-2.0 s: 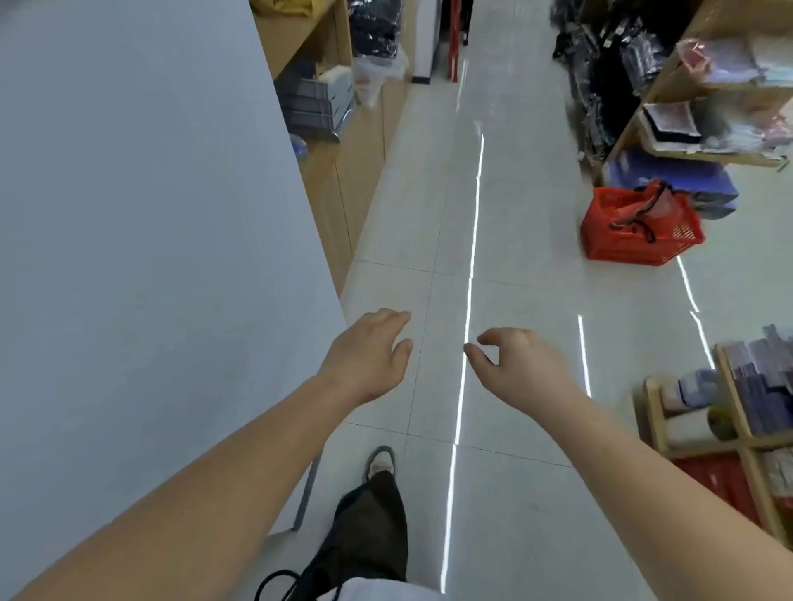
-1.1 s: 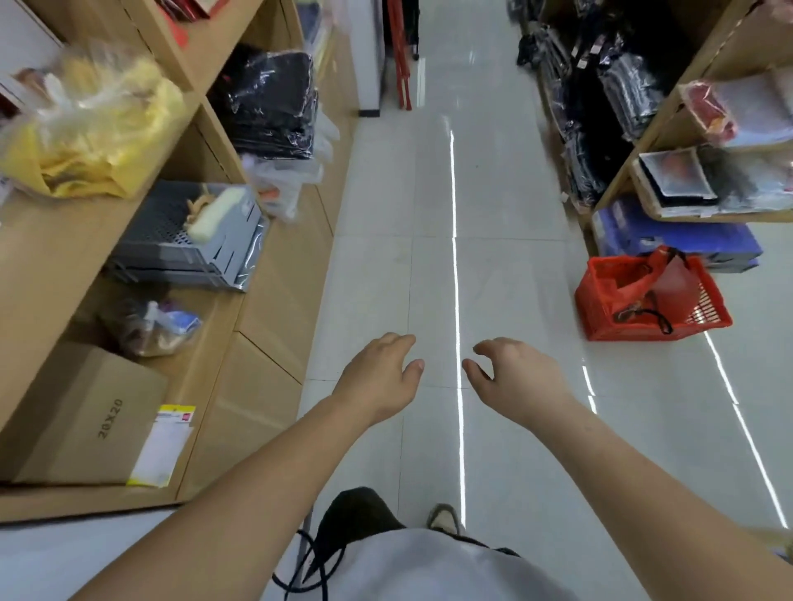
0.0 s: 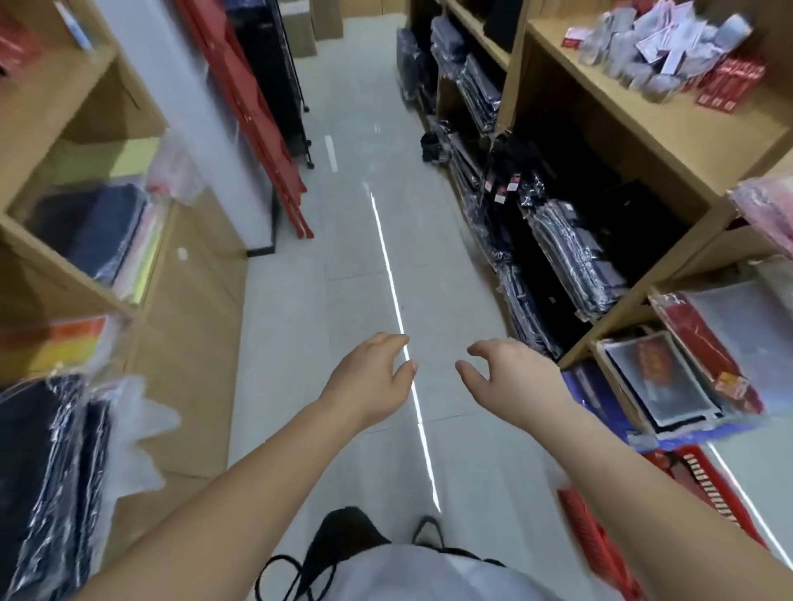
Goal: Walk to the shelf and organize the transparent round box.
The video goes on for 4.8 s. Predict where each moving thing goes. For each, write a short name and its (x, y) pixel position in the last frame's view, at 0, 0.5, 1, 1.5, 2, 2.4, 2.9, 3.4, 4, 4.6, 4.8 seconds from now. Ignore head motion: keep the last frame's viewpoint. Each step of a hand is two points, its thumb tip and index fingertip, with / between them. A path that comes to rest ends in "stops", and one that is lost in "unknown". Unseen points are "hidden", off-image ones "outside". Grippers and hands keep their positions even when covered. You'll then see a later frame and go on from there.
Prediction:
clear round tub of colored paper clips: hidden (617, 22) (617, 22) (617, 22) (617, 22) (619, 18) outside outside outside outside outside
clear round clip tub with pink sticker: hidden hidden hidden hidden hidden hidden outside (596, 10) (584, 15) (577, 17) (577, 17)
left hand: (412, 360)/(403, 335) (451, 150)/(446, 143) (549, 61)/(552, 55) (594, 16)/(600, 16) (599, 24)/(605, 23) (607, 29)/(625, 9) outside (573, 2)/outside (567, 7)/(573, 4) (566, 34)/(577, 23) (570, 39)/(580, 27)
right hand: (461, 361)/(469, 349) (477, 154)/(493, 153) (562, 49)/(571, 60) (608, 3)/(611, 19) (622, 4)/(628, 11) (630, 2)/(636, 1) outside (592, 10)/(602, 8) (579, 14)/(585, 4) outside (608, 15)/(616, 12)

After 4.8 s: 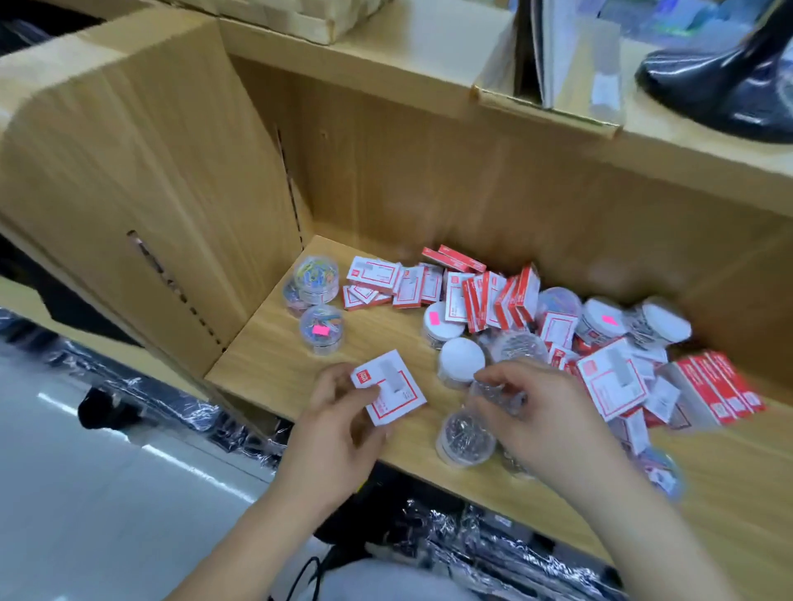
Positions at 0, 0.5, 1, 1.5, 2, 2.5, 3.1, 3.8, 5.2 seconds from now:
clear round tub of silver clips: (466, 439) (469, 438) (450, 429) (270, 372) (232, 321) (274, 301) stops
clear round tub of silver clips: (534, 455) (539, 447) (540, 450) (353, 375) (312, 320) (316, 311) stops
clear round tub of silver clips: (496, 394) (496, 394) (496, 394) (496, 394) (496, 394) (496, 394) (479, 396) (325, 385) (253, 328)
clear round tub of silver pins: (519, 351) (519, 351) (519, 351) (519, 351) (519, 351) (519, 351) (518, 360) (436, 372) (300, 343)
left hand: (388, 430)/(384, 394) (471, 478)/(469, 413) (465, 467)/(447, 414) (297, 392)/(275, 350) (257, 374)/(247, 325) (423, 400)/(431, 370) (497, 422)/(473, 394) (355, 401)/(317, 372) (475, 396)/(454, 369)
right hand: (469, 405)/(475, 385) (517, 449)/(523, 420) (525, 480)/(542, 450) (332, 397)/(334, 361) (292, 349)/(303, 303) (464, 400)/(473, 386) (518, 391)/(525, 360) (421, 408)/(441, 354) (498, 394)/(507, 377)

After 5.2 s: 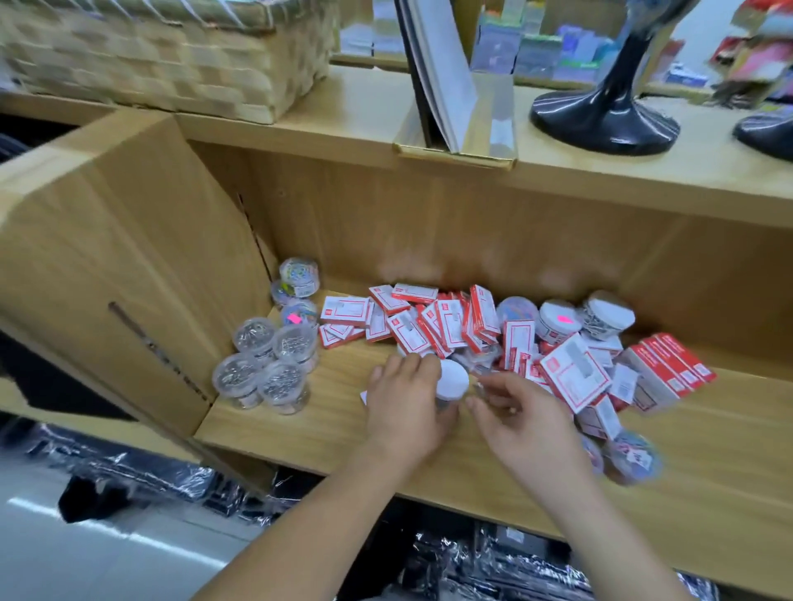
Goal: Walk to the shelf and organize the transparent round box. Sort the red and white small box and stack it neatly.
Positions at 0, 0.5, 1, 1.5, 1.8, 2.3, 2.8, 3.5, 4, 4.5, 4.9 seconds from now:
round tub with white lid: (450, 382) (328, 353) (248, 339) (255, 347) stops
square red and white box: (392, 403) (392, 403) (392, 403) (394, 411) (380, 411) (628, 463) (761, 495) (786, 438) outside stops
small flat red and white box: hidden hidden (451, 405) (434, 402) (428, 399) (664, 427) (784, 437) (791, 399) stops
three-pack of red and white boxes: (667, 368) (667, 368) (667, 368) (667, 368) (667, 368) (667, 368) (667, 368) (667, 368) (660, 374) outside outside
left hand: (452, 408)/(430, 386) (339, 372)/(310, 351) (314, 370)/(303, 341) (398, 455)/(387, 405) (383, 452)/(375, 406) (653, 508)/(610, 443) outside/(747, 489) (752, 481)/(745, 440) (676, 476)/(671, 449) (783, 542)/(786, 512) outside
right hand: (468, 400)/(476, 383) (389, 359)/(386, 342) (422, 359)/(422, 341) (441, 423)/(433, 391) (421, 405)/(423, 385) (649, 430)/(648, 403) outside (772, 428)/(772, 404) (677, 397)/(679, 351) outside outside

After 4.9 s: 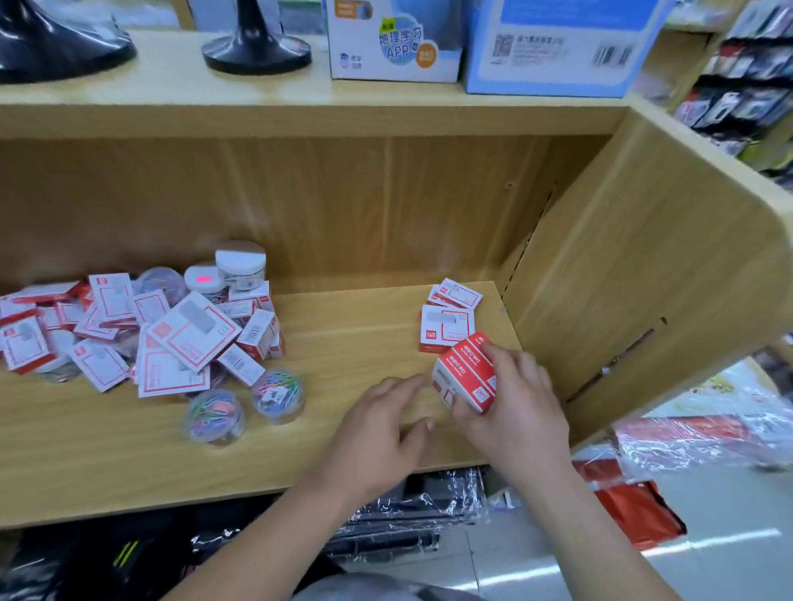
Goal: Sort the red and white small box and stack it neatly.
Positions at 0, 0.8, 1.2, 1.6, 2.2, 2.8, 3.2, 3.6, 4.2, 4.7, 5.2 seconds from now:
clear round tub of pastel paper clips: (214, 418) (202, 420) outside outside outside stops
clear round labeled tub of colored clips: (278, 397) (278, 396) (75, 429) outside outside stops
square red and white box: (195, 331) (195, 331) (195, 331) (195, 331) (197, 476) (295, 420) (446, 355) (469, 337) (477, 344) stops
square red and white box: (170, 367) (170, 367) (170, 367) (170, 367) (170, 367) (211, 407) (374, 409) (415, 371) stops
small red and white staple box: hidden hidden hidden (262, 372) (262, 372) (262, 372) (262, 372) (262, 372) (260, 381) (179, 426) (214, 409)
small red and white staple box: (256, 332) (256, 332) (256, 332) (256, 332) (256, 332) (256, 332) (256, 332) (256, 332) (256, 332) (264, 333) (290, 393)
left hand: (431, 421)/(427, 373) (220, 443)/(207, 426) outside outside (119, 470)/(120, 412) (191, 415)/(169, 382) (360, 400)/(351, 367) (342, 416)/(347, 393) (252, 395)/(249, 376) (169, 435)/(159, 402) (194, 433)/(203, 399)
right hand: (457, 401)/(484, 346) (265, 430)/(273, 402) (50, 469)/(51, 428) outside (142, 434)/(166, 429) (249, 446)/(286, 418) (411, 375)/(445, 353) (432, 344)/(456, 323) (321, 376)/(352, 357) (237, 355)/(251, 307) (275, 423)/(277, 375)

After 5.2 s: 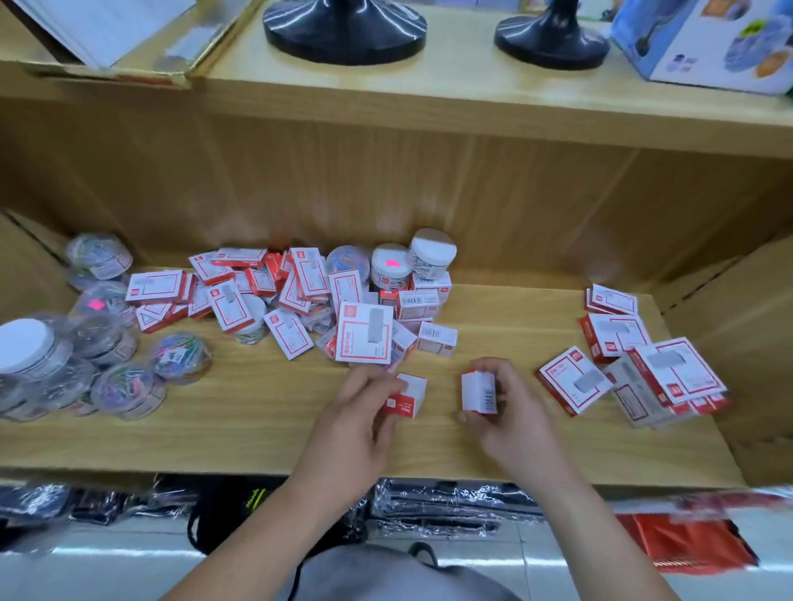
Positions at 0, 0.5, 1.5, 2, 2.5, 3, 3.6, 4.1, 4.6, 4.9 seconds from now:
small red and white staple box: (405, 395) (417, 405) (153, 449) (125, 399) stops
small red and white staple box: (478, 392) (479, 394) (235, 426) (175, 384) stops
small flat red and white box: (155, 286) (155, 286) (155, 286) (155, 286) (147, 275) (139, 263) (394, 378) (514, 377) stops
small flat red and white box: (229, 306) (229, 306) (229, 306) (229, 306) (229, 306) (227, 298) (442, 357) (568, 353) stops
left hand: (393, 417)/(406, 387) (431, 430)/(416, 391) (162, 472)/(139, 445) (135, 429)/(102, 410) (169, 299)/(168, 268) (146, 276)/(142, 255) (409, 398)/(405, 362) (529, 397)/(510, 367) (371, 349)/(342, 318) (365, 348)/(354, 316)
right hand: (462, 418)/(471, 373) (478, 409)/(480, 389) (241, 450)/(221, 431) (182, 401)/(176, 370) (203, 294)/(221, 285) (207, 315)/(220, 289) (429, 380)/(434, 355) (566, 364)/(578, 352) (447, 350)/(449, 324) (451, 343)/(445, 327)

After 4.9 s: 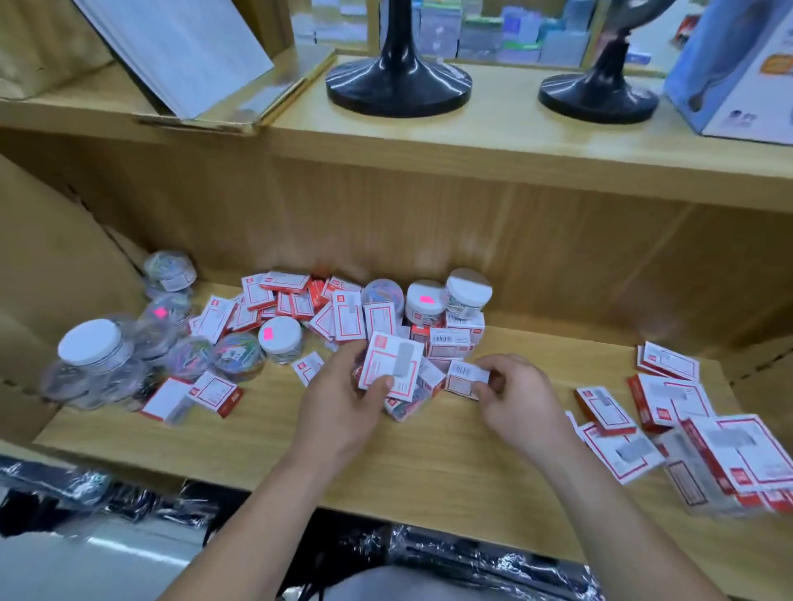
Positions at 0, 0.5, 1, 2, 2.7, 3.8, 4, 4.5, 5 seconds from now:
square red and white box: (392, 366) (335, 359) (195, 400) (187, 395) (231, 396) (583, 407) (573, 391) (573, 391) hidden
small red and white staple box: (467, 378) (392, 395) (265, 409) (253, 388) stops
small red and white staple box: hidden hidden (334, 373) (265, 415) hidden (276, 414) stops
small flat red and white box: (309, 368) (309, 368) (309, 368) (309, 368) (320, 417) (599, 363) (595, 361) (585, 356) (585, 356)
pair of small red and white boxes: (467, 323) (467, 323) (467, 323) (467, 323) (467, 323) (467, 323) (467, 323) (466, 324) (503, 352)
left hand: (389, 380)/(382, 347) (319, 372)/(309, 331) (184, 410)/(171, 369) (192, 407)/(157, 354) (220, 402)/(207, 356) (554, 452)/(591, 423) (455, 389)/(467, 368) (438, 355)/(442, 335) (441, 362)/(448, 346)
right hand: (479, 385)/(475, 368) (392, 414)/(399, 403) (262, 427)/(255, 411) (263, 436)/(246, 412) (300, 439)/(328, 440) (607, 376)/(601, 357) (546, 356)/(552, 341) (472, 345)/(475, 319) (507, 359)/(513, 332)

